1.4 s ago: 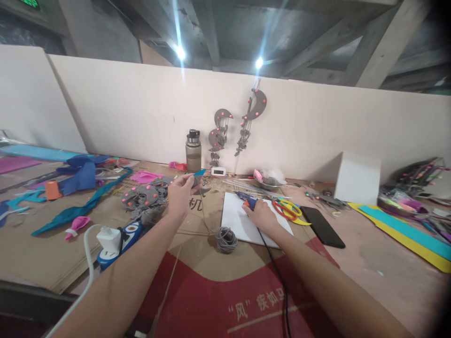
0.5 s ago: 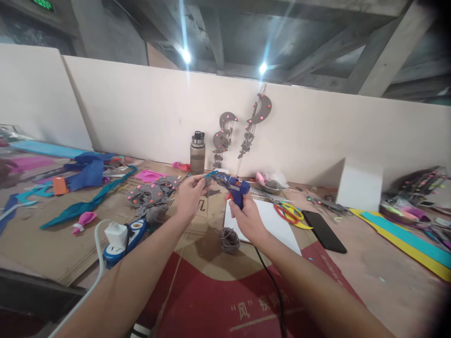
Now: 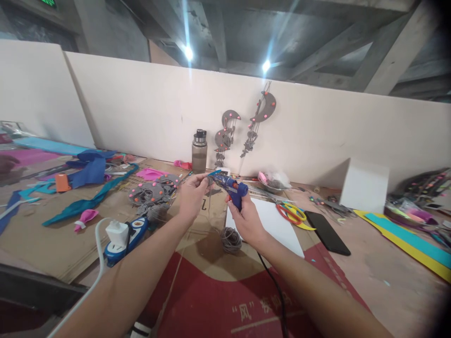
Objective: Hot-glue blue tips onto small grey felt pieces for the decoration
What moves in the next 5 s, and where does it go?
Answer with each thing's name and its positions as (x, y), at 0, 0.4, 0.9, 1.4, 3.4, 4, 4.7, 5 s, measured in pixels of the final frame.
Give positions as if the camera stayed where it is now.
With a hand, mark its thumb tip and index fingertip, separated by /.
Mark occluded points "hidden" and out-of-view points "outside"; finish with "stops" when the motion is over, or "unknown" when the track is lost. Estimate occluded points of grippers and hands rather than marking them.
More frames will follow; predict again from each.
blue hot glue gun: (233, 188) (233, 189) (234, 189) (233, 189) (251, 194) (259, 202) stops
right hand: (230, 202)/(229, 197) (230, 203)/(228, 198) (231, 203)/(229, 198) (230, 203)/(228, 197) (250, 204)/(254, 204) (211, 187)/(218, 182) (229, 178)/(226, 181) (227, 179)/(224, 180)

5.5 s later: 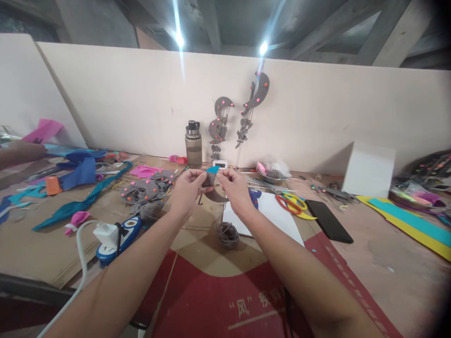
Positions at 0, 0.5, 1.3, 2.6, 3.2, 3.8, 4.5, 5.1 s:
blue hot glue gun: (254, 195) (254, 195) (254, 195) (254, 195) (249, 192) (240, 188) (219, 178) (222, 177)
grey crescent with blue tip: (211, 181) (210, 176) (201, 172) (193, 174) (196, 172) stops
left hand: (208, 173)/(204, 174) (213, 178)/(215, 171) (201, 170)/(196, 173) (192, 167)/(190, 170) (194, 168)/(193, 170) (198, 170)/(198, 173) stops
right hand: (217, 175)/(216, 178) (212, 178)/(211, 179) (209, 184)/(207, 182) (221, 186)/(217, 192) (250, 201)/(258, 195) unknown

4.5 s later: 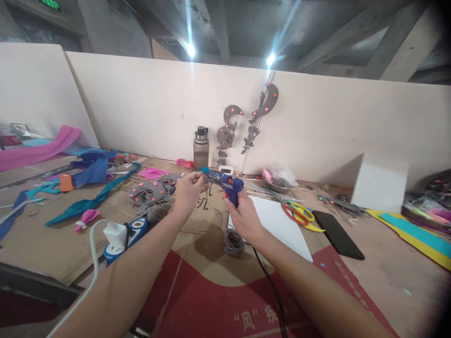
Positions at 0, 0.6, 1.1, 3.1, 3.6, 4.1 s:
blue hot glue gun: (230, 184) (232, 183) (234, 183) (249, 191) (255, 202) (255, 202)
grey crescent with blue tip: (206, 177) (206, 178) (207, 178) (208, 178) (213, 179) (215, 184)
left hand: (208, 176)/(208, 177) (207, 174)/(207, 175) (206, 174)/(206, 175) (208, 174)/(205, 177) (211, 181)/(213, 178) (217, 180)/(216, 180)
right hand: (227, 198)/(225, 189) (230, 197)/(228, 186) (231, 197)/(229, 185) (245, 198)/(245, 199) (220, 187)/(225, 184) (227, 180)/(225, 183)

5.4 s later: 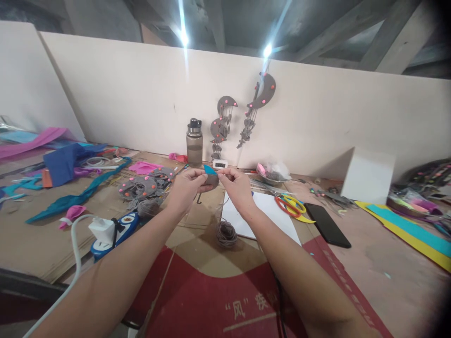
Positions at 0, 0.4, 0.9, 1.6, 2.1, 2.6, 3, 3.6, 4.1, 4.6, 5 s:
blue hot glue gun: (251, 192) (251, 192) (251, 192) (251, 192) (251, 192) (251, 192) (251, 192) hidden hidden hidden (243, 197)
grey crescent with blue tip: (211, 178) (210, 179) (213, 185) (210, 189) (207, 193) (208, 192) (212, 192) (230, 193) (231, 196) (230, 197) (224, 192)
left hand: (211, 175)/(208, 176) (210, 175)/(209, 177) (212, 178)/(213, 179) (211, 181)/(210, 182) (211, 186)/(211, 188) (211, 188)/(211, 189) (215, 186)/(213, 188) (234, 190)/(233, 191) (234, 194)/(234, 193) (232, 193)/(231, 194) (225, 187)/(224, 186)
right hand: (220, 175)/(217, 175) (217, 176)/(216, 177) (219, 177)/(218, 177) (216, 182)/(216, 183) (215, 187)/(214, 187) (216, 188)/(215, 189) (218, 188)/(218, 188) (237, 191)/(235, 191) (239, 194)/(238, 195) (238, 194)/(235, 195) (250, 185)/(245, 189)

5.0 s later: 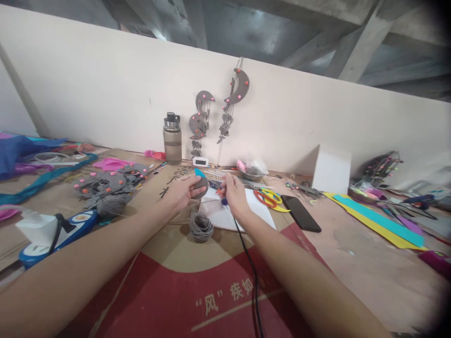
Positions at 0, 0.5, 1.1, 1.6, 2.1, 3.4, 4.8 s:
blue hot glue gun: (220, 188) (225, 190) (249, 194) stops
grey crescent with blue tip: (201, 183) (201, 179) (220, 149) (234, 117) (216, 183) (210, 189) (213, 187)
ball of grey yarn: (202, 226) (202, 226) (201, 227) (185, 215) (166, 203) stops
left hand: (202, 178)/(200, 178) (201, 171)/(199, 172) (217, 141)/(216, 142) (227, 107)/(232, 106) (220, 177)/(218, 179) (211, 184)/(212, 185) (217, 191)/(212, 186)
right hand: (226, 175)/(223, 180) (228, 196)/(233, 185) (217, 223)/(212, 203) (172, 215)/(169, 192) (238, 192)/(237, 191) (218, 184)/(215, 186) (218, 186)/(215, 188)

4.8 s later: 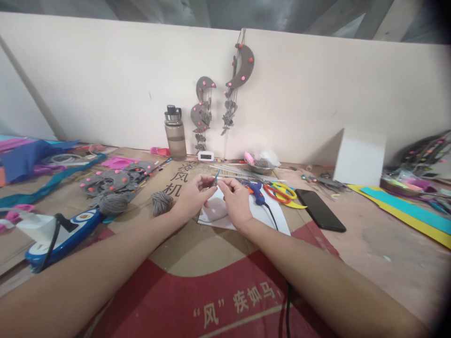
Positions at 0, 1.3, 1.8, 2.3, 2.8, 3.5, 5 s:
grey crescent with blue tip: (214, 182) (212, 183) (213, 184) (214, 184) (214, 184) (210, 188) (201, 167)
left hand: (219, 187)/(214, 181) (212, 178)/(211, 180) (212, 178)/(211, 181) (213, 179)/(214, 181) (215, 179)/(210, 179) (213, 177)/(207, 179) (197, 160)/(189, 164)
right hand: (219, 181)/(217, 184) (220, 183)/(222, 182) (223, 180)/(221, 183) (222, 180)/(221, 184) (222, 180)/(221, 184) (219, 181)/(217, 183) (205, 192)/(202, 194)

